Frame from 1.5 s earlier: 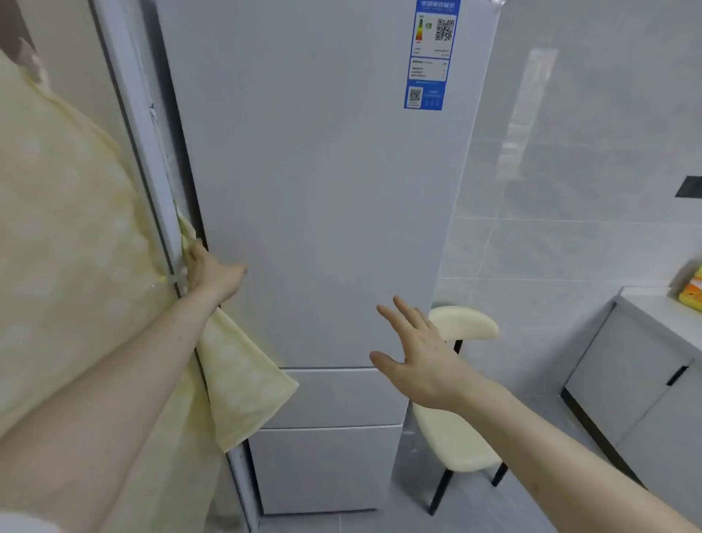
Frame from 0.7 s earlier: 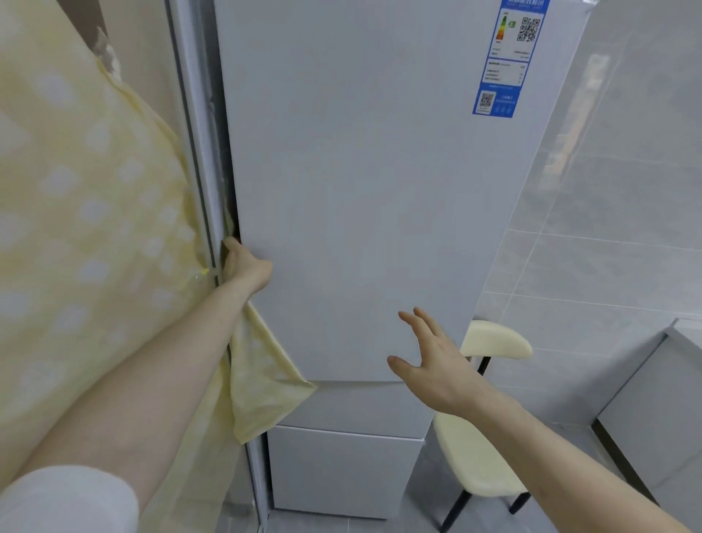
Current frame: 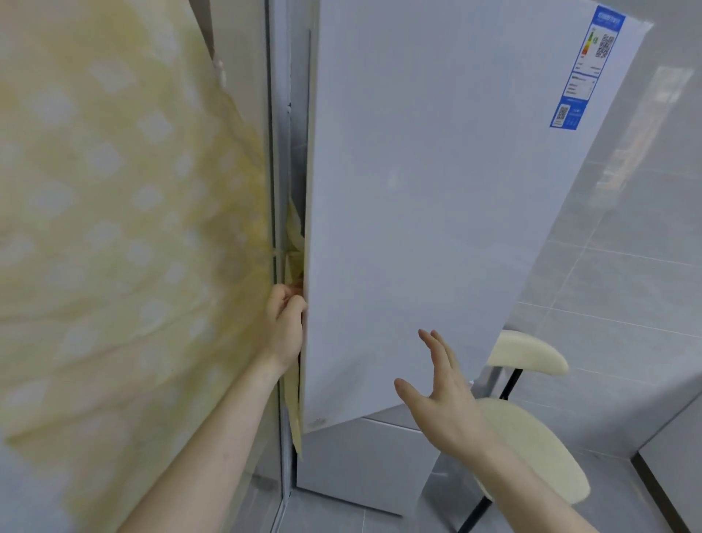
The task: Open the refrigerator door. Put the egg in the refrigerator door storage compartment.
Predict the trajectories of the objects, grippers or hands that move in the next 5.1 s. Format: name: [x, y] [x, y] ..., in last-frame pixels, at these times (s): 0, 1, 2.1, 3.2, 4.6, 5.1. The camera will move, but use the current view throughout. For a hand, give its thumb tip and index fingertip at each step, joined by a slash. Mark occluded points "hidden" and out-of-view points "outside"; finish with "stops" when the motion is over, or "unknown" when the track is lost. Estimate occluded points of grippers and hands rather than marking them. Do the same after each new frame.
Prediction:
white upper refrigerator door: [433, 209] [613, 352] [562, 391] stops
left hand: [304, 303]/[301, 306] [387, 405]/[408, 404] [274, 496]/[290, 453] unknown
right hand: [401, 378]/[422, 327] [546, 521]/[611, 479] [392, 463]/[376, 407] unknown

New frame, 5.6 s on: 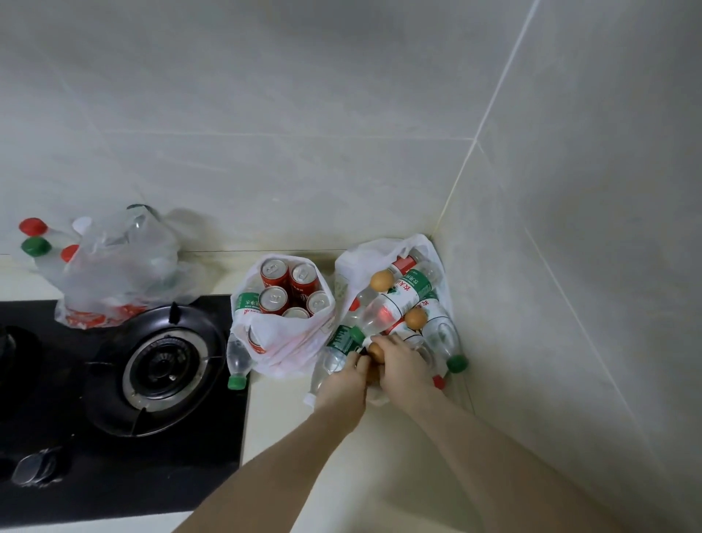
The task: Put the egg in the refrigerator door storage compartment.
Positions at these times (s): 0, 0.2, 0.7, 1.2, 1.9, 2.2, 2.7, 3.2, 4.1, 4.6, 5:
brown egg: [371, 375] [370, 378] [365, 392] [415, 524] hidden hidden hidden hidden hidden hidden hidden
brown egg: [377, 352] [379, 353] [420, 408] outside hidden hidden hidden hidden hidden hidden hidden
left hand: [356, 389]/[364, 360] [371, 387]/[368, 363] [371, 407]/[369, 375] outside/[438, 526] unknown
right hand: [382, 366]/[371, 341] [379, 374]/[375, 350] [408, 416]/[420, 392] outside unknown

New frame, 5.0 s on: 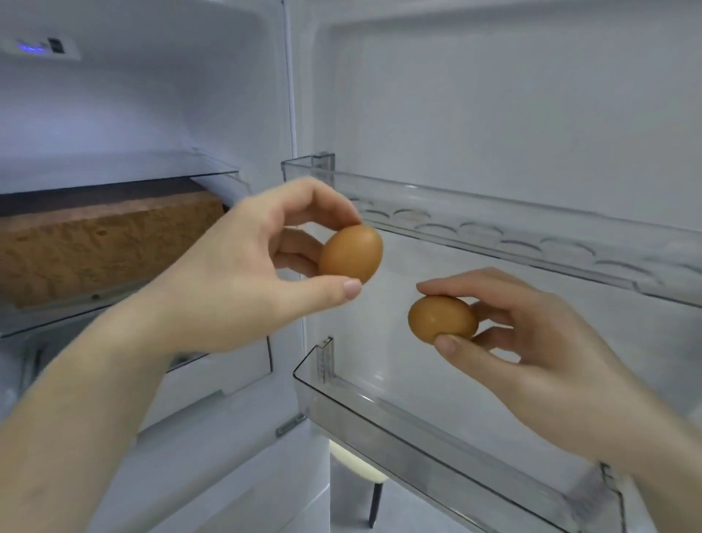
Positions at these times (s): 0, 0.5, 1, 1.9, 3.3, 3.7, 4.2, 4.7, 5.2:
brown egg: [351, 255] [364, 70] [373, 145] [357, 184] [363, 182] [363, 182] hidden hidden hidden
brown egg: [442, 319] [474, 214] [508, 49] [417, 186] hidden [427, 200] hidden hidden hidden
left hand: [365, 289]/[361, 224] [389, 115]/[388, 44] [383, 174]/[387, 139] [369, 205]/[369, 185] [465, 264]/[505, 233] [365, 329]/[401, 310] outside unknown
right hand: [437, 342]/[423, 298] [463, 263]/[440, 174] [481, 66]/[450, 11] [403, 208]/[399, 190] [646, 255]/[601, 236] [501, 391]/[467, 381] outside unknown

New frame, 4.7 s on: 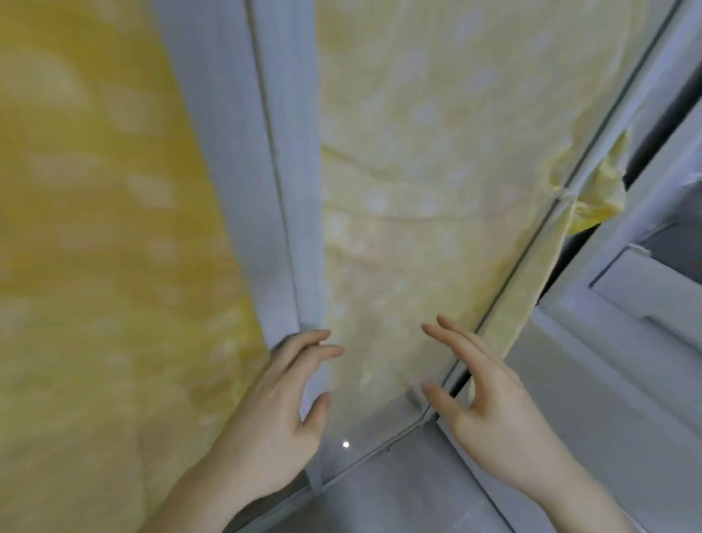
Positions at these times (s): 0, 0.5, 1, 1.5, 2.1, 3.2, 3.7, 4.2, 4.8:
left hand: [328, 392]/[349, 352] outside/[67, 521] unknown
right hand: [423, 383]/[421, 324] [247, 495]/[205, 434] outside unknown

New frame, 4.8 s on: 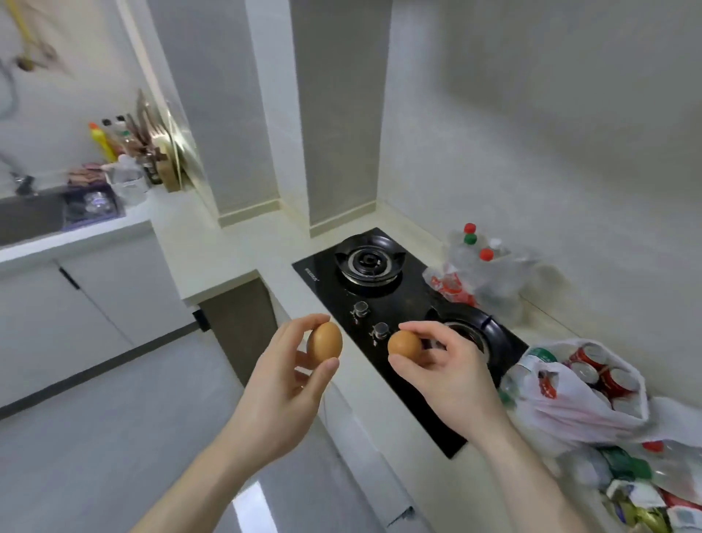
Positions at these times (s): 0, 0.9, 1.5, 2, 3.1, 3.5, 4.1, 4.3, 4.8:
brown egg: [405, 346] outside hidden hidden hidden hidden hidden hidden hidden
right hand: [393, 362]/[399, 333] outside unknown

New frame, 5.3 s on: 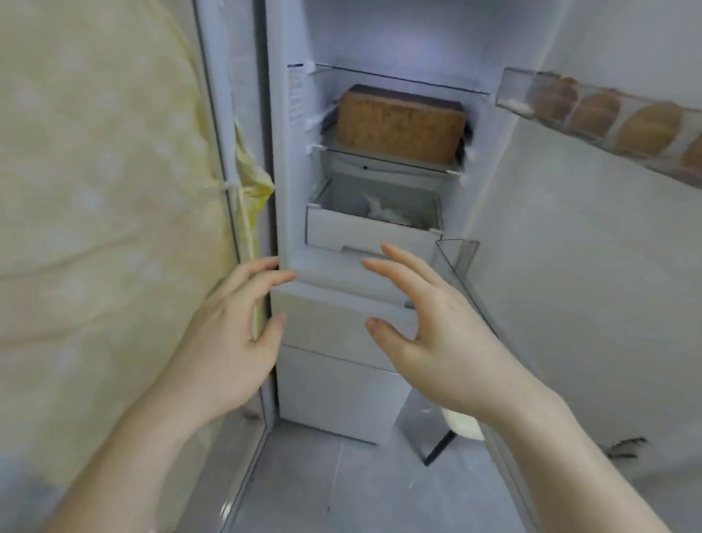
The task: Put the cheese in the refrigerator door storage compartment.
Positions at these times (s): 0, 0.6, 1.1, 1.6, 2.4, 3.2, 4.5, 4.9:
left hand: [279, 318]/[295, 277] outside outside unknown
right hand: [370, 317]/[361, 258] [95, 479]/[71, 407] outside unknown

